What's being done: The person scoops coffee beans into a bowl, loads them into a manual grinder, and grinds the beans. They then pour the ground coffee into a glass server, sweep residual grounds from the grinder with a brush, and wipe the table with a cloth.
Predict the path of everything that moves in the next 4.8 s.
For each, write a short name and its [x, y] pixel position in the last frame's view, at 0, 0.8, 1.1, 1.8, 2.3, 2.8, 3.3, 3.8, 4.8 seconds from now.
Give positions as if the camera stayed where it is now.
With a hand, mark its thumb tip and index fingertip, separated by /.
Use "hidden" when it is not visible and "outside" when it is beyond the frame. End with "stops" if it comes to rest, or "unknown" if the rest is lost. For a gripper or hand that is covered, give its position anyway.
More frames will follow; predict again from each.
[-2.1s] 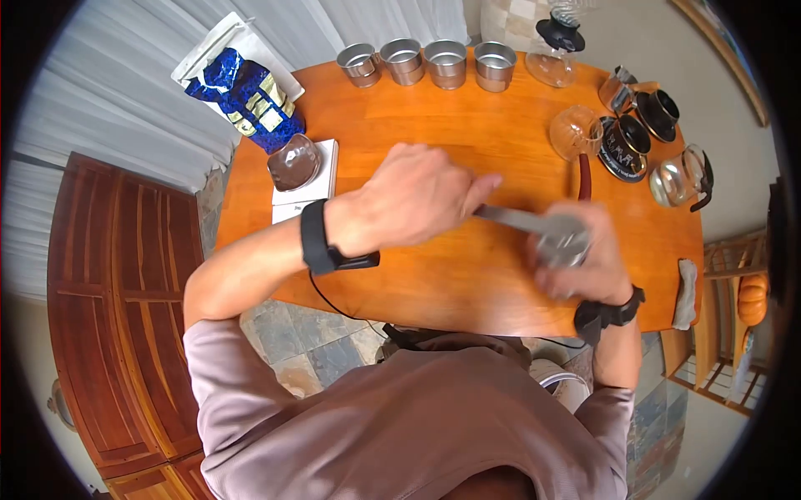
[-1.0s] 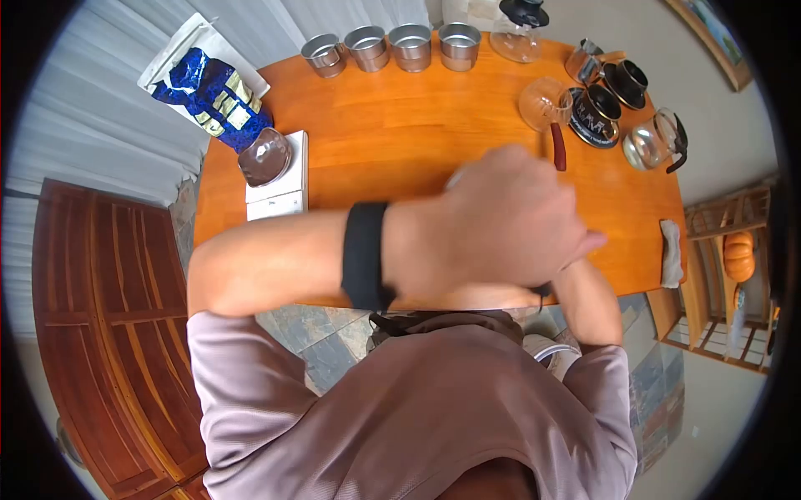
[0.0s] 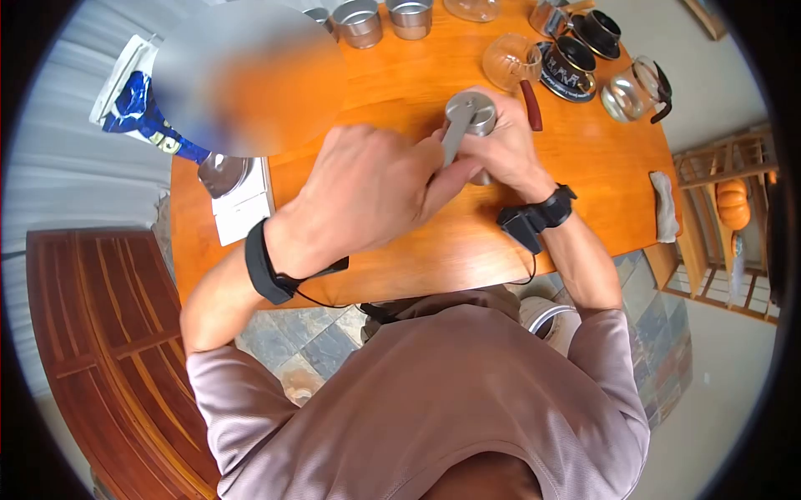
steel manual coffee grinder: [472, 121] [420, 139] [421, 145] [423, 137] stops
left hand: [467, 172]/[420, 174] [407, 182]/[394, 158] [403, 189]/[397, 144] unknown
right hand: [438, 130]/[449, 118] [407, 182]/[437, 104] [471, 212]/[497, 143] [501, 225]/[514, 176] [506, 220]/[520, 176] [507, 220]/[522, 174] [502, 224]/[517, 177] stops

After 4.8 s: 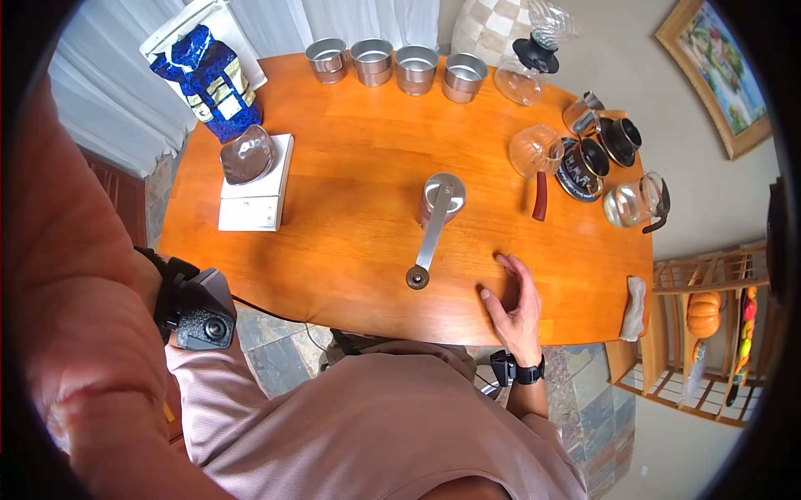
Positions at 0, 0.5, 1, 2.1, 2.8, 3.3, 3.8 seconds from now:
left hand: [65, 219]/[91, 140] [50, 336]/[49, 282] [71, 244]/[80, 170] [135, 163]/[146, 89] [195, 127]/[199, 31] [201, 183]/[180, 60] [267, 162]/[241, 20]
right hand: [486, 292]/[507, 257] [486, 292]/[507, 257] [486, 292]/[507, 258] [486, 290]/[497, 266] [485, 291]/[495, 269] stops

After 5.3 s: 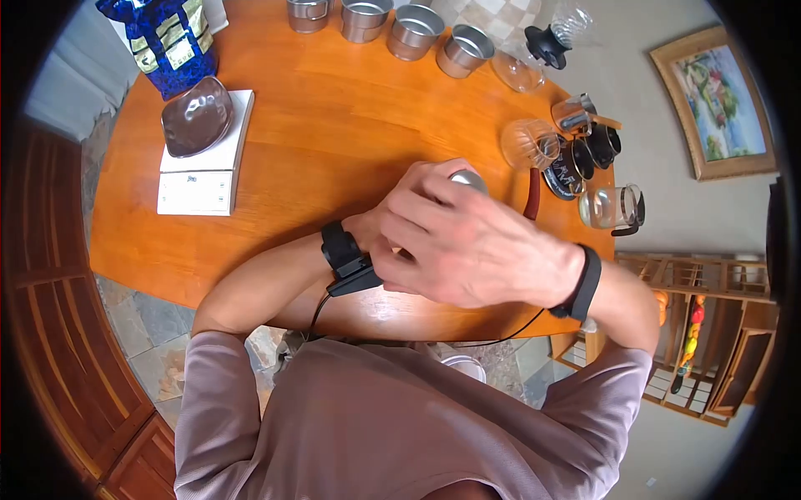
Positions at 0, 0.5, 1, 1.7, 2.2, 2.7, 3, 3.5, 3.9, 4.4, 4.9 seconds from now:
steel manual coffee grinder: [466, 184] [451, 192] [451, 199] [464, 208] [465, 201] [469, 207] [462, 195] [478, 207] [475, 185] [480, 189] [485, 193]
left hand: [468, 222]/[465, 196] [467, 220]/[465, 201] [476, 224]/[460, 211] [475, 240]/[466, 224] [472, 237]/[465, 216] [474, 241]/[472, 217] [468, 236]/[460, 212] [473, 241]/[470, 215] [481, 204]/[472, 185] [477, 208]/[477, 183] [481, 215]/[469, 193]
right hand: [407, 263]/[394, 242] [359, 163]/[381, 146] [390, 104]/[427, 111] [421, 101]/[446, 110] [446, 90]/[471, 106] [462, 100]/[490, 117] [494, 135]/[515, 147] [539, 207]/[545, 217] [456, 291]/[502, 293] [350, 228]/[392, 231] [336, 136]/[407, 123]

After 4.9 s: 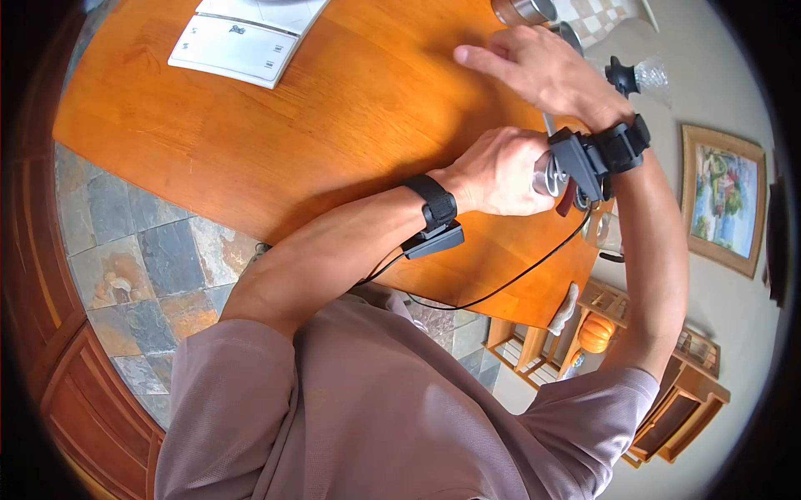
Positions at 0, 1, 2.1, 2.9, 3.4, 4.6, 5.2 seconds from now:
steel manual coffee grinder: [549, 175] [556, 178] [544, 162] [556, 160] [527, 149] [535, 174] [524, 174]
left hand: [543, 193]/[539, 169] [545, 189]/[546, 165] [546, 187]/[547, 159] [544, 175]/[541, 150] [523, 186]/[535, 123] [581, 165]/[577, 147] [501, 231]/[462, 211]
right hand: [461, 53]/[518, 80] [404, 298]/[425, 151] [584, 115]/[561, 122] [367, 122]/[460, 11] [525, 196]/[599, 149] [514, 182]/[523, 167] [505, 196]/[516, 170]

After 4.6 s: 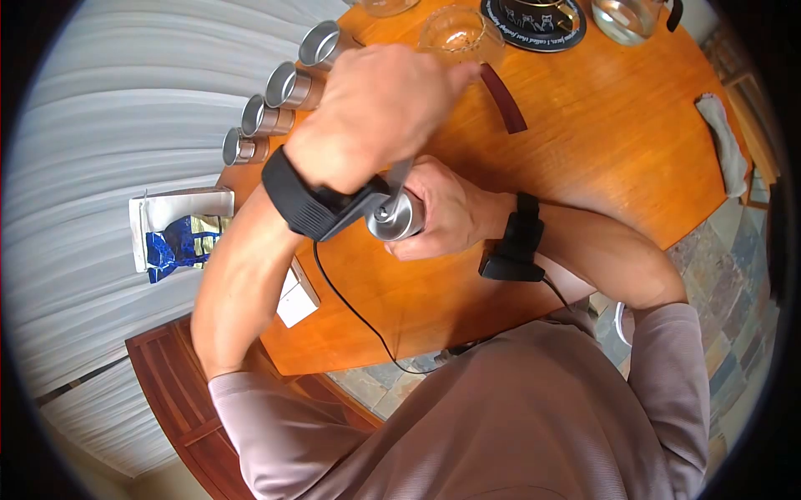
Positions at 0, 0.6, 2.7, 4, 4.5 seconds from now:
steel manual coffee grinder: [397, 214] [389, 232] hidden [393, 232] [395, 249]
left hand: [439, 88]/[422, 82] [388, 314]/[354, 331] unknown
right hand: [395, 243]/[388, 223] [394, 268]/[378, 245] unknown

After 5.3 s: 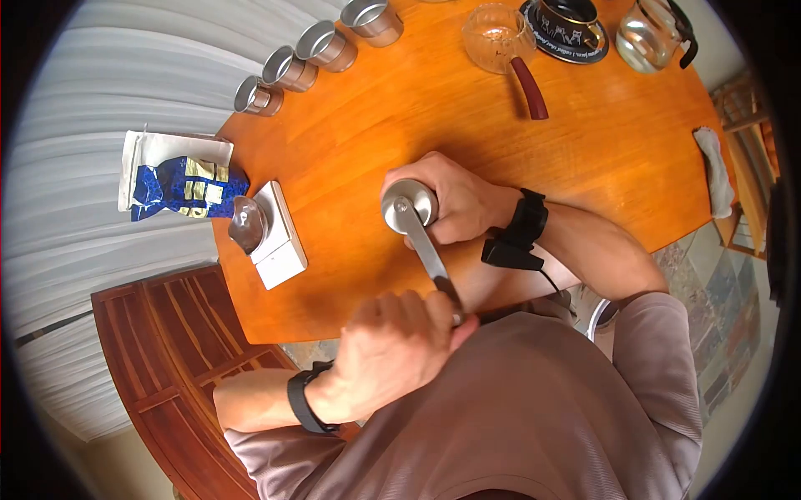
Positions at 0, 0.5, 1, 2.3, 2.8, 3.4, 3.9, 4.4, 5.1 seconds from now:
steel manual coffee grinder: [409, 207] [411, 218] [421, 225] [423, 207] [415, 208] [430, 179] [432, 205] [437, 172] [442, 154]
left hand: [462, 324]/[419, 326] [334, 194]/[312, 220] [522, 251]/[485, 246] [475, 125]/[458, 119] [447, 331]/[408, 327] [350, 137]/[336, 148] [503, 292]/[460, 279] [343, 149]/[333, 163] unknown
right hand: [410, 243]/[399, 219] [418, 251]/[408, 228] [422, 257]/[417, 240] [420, 244]/[413, 222] [418, 247]/[408, 226] [423, 222]/[420, 201] [422, 204]/[411, 188] [416, 201]/[416, 186] [448, 162]/[425, 117]

